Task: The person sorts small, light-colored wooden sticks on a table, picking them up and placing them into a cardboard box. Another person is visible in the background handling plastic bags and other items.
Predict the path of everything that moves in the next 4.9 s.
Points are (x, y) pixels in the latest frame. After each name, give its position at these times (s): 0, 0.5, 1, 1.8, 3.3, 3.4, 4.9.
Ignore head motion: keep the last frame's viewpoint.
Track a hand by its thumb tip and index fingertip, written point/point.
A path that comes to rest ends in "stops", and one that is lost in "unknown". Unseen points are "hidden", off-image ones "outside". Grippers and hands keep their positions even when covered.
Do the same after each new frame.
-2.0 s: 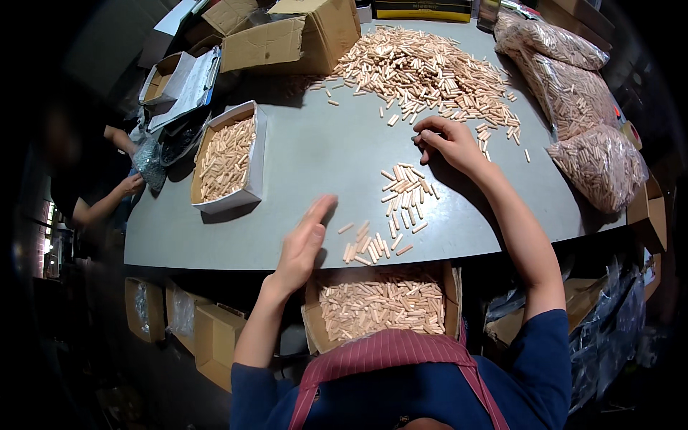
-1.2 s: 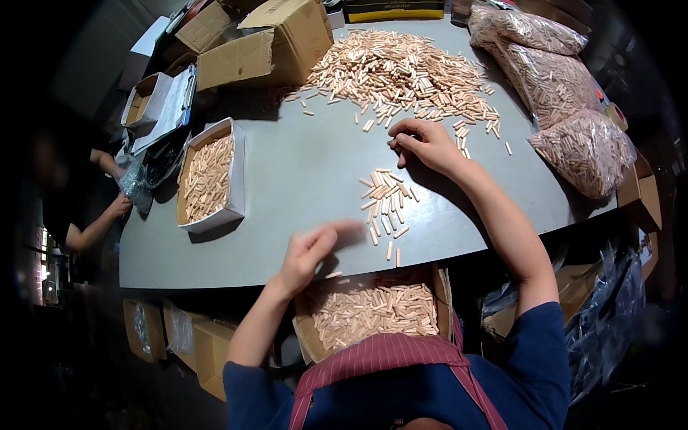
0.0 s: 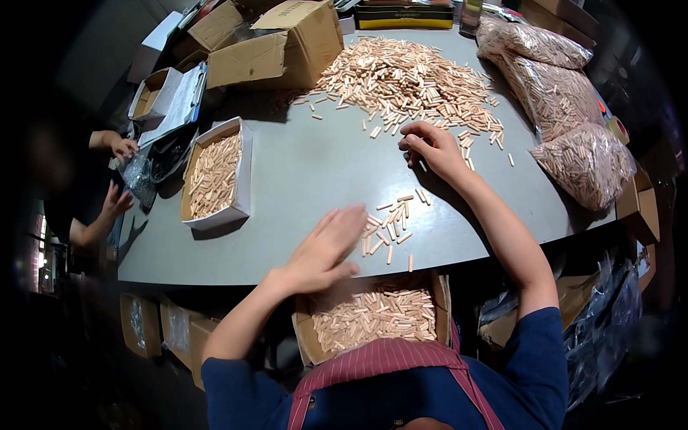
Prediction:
small bunch of wooden sticks: (387, 228) (376, 233) (376, 233) (384, 238) (390, 259) (390, 263) hidden
left hand: (362, 264)/(363, 212) (282, 202)/(309, 191) (316, 209)/(332, 194) (396, 197)/(417, 220) (410, 251)/(428, 248) (410, 255)/(427, 255) (350, 183)/(331, 151)
right hand: (407, 137)/(401, 135) (374, 179)/(363, 173) (414, 123)/(392, 139) (403, 126)/(392, 152) (399, 136)/(394, 158) (400, 136)/(395, 158) (399, 138)/(398, 117)

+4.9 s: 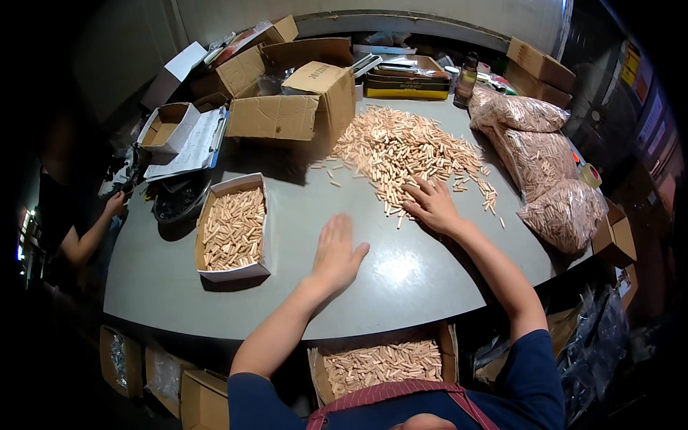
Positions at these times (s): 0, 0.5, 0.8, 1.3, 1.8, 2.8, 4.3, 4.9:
large bunch of wooden sticks: (414, 196) (382, 229) (378, 236) (378, 236) (376, 240) (427, 232) (426, 239) (426, 239)
left hand: (363, 247)/(346, 217) (380, 260)/(358, 220) (381, 265)/(357, 222) (345, 232)/(330, 206) (343, 231)/(336, 206) (391, 315)/(386, 264) (360, 296)/(359, 278) (272, 237)/(267, 231)
right hand: (405, 206)/(404, 187) (375, 263)/(361, 234) (383, 260)/(381, 225) (388, 253)/(391, 214) (390, 237)/(381, 207) (422, 191)/(415, 183) stops

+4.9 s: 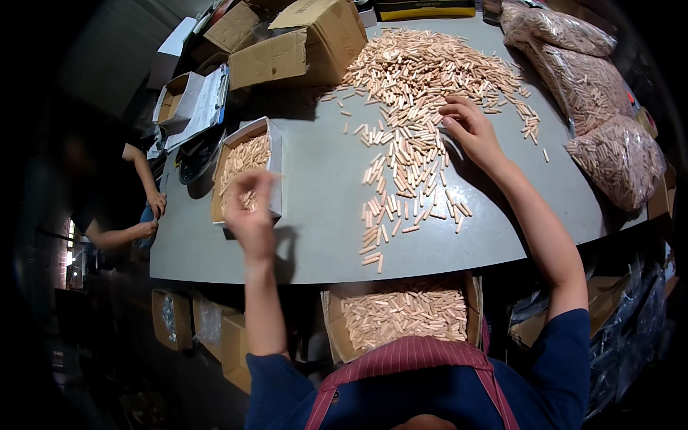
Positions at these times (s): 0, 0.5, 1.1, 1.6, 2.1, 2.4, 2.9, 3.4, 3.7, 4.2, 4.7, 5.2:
small bunch of wooden sticks: hidden hidden hidden hidden hidden hidden (417, 202) (396, 230) (403, 241) stops
left hand: (270, 180)/(266, 175) (367, 229)/(384, 206) (338, 249)/(344, 231) (362, 261)/(377, 243) (386, 299)/(406, 274) (412, 288)/(420, 251) (455, 238)/(444, 179) (430, 279)/(431, 221) (369, 227)/(377, 210) (365, 227)/(383, 210) (364, 239)/(390, 224) (379, 235)/(384, 230)

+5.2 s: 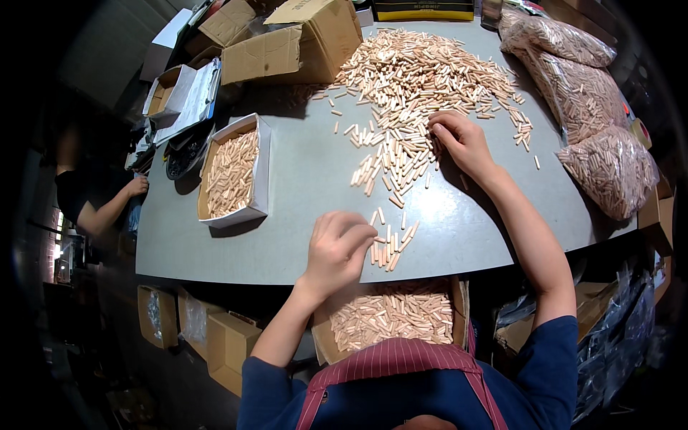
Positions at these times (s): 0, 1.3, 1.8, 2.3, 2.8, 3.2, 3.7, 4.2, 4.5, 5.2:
large bunch of wooden sticks: (396, 163) (396, 163) (396, 163) (402, 157) (412, 171) (389, 218) (374, 227) (393, 220) (381, 219) (381, 219)
left hand: (366, 237)/(370, 232) (395, 235)/(413, 210) (365, 249)/(377, 241) (410, 201)/(383, 134) (415, 214)/(419, 163) (391, 267)/(395, 212) (379, 266)/(351, 199) (384, 241)/(370, 188) (305, 193)/(323, 179) (330, 206)/(339, 189)
right hand: (436, 127)/(432, 124) (433, 128)/(428, 124) (437, 121)/(429, 121) (439, 116)/(443, 99) (437, 119)/(432, 118) (437, 119)/(432, 118) (411, 164)/(414, 126) (395, 187)/(389, 150) (435, 121)/(436, 107) (439, 121)/(440, 112)

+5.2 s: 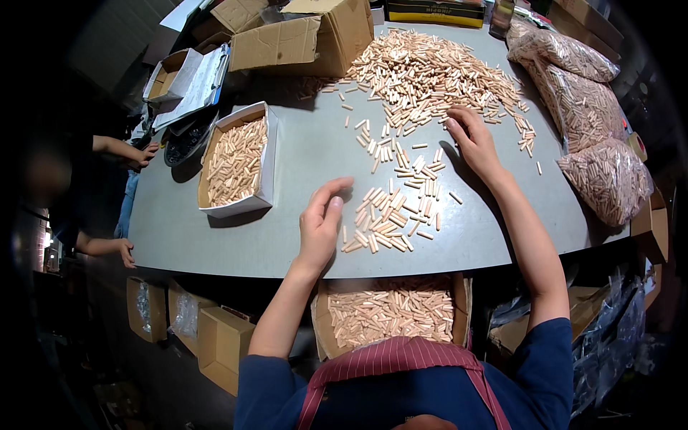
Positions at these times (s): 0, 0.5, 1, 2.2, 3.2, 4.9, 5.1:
large bunch of wooden sticks: (390, 215) (390, 215) (390, 215) (407, 211) (406, 206) (398, 220) (398, 220)
left hand: (338, 199)/(348, 182) (331, 197)/(345, 183) (336, 195)/(333, 171) (397, 256)/(377, 195) (395, 248)/(377, 196) (241, 173)/(236, 161) (304, 206)/(311, 198)
right hand: (448, 123)/(449, 114) (464, 112)/(465, 104) (423, 152)/(433, 116) (429, 167)/(436, 160) (427, 163)/(434, 157) (487, 169)/(492, 166) (460, 192)/(464, 186)

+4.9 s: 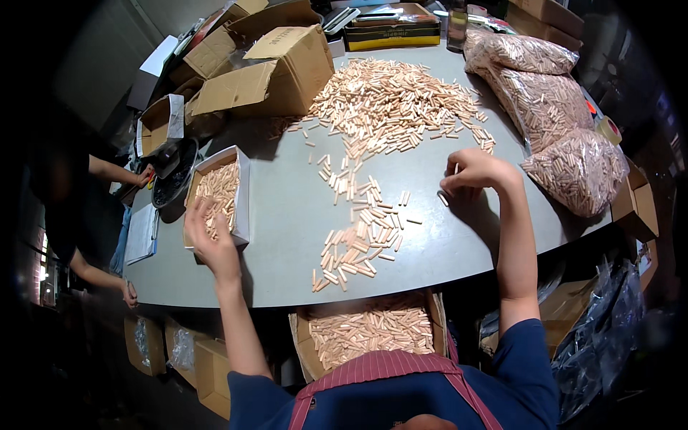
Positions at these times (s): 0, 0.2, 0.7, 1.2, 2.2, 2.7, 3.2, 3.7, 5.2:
large bunch of wooden sticks: (360, 239) (360, 239) (360, 239) (360, 239) (360, 239) (360, 239) (360, 239) (358, 254) (354, 268)
left hand: (218, 214)/(213, 203) (277, 240)/(282, 233) (281, 238)/(285, 231) unknown
right hand: (448, 185)/(454, 181) (422, 212)/(427, 205) (412, 186)/(411, 182) (392, 220)/(388, 218) (391, 234)/(395, 224) (376, 216)/(377, 219) (404, 160)/(399, 160) (381, 212)/(375, 207) (394, 225)/(392, 224)

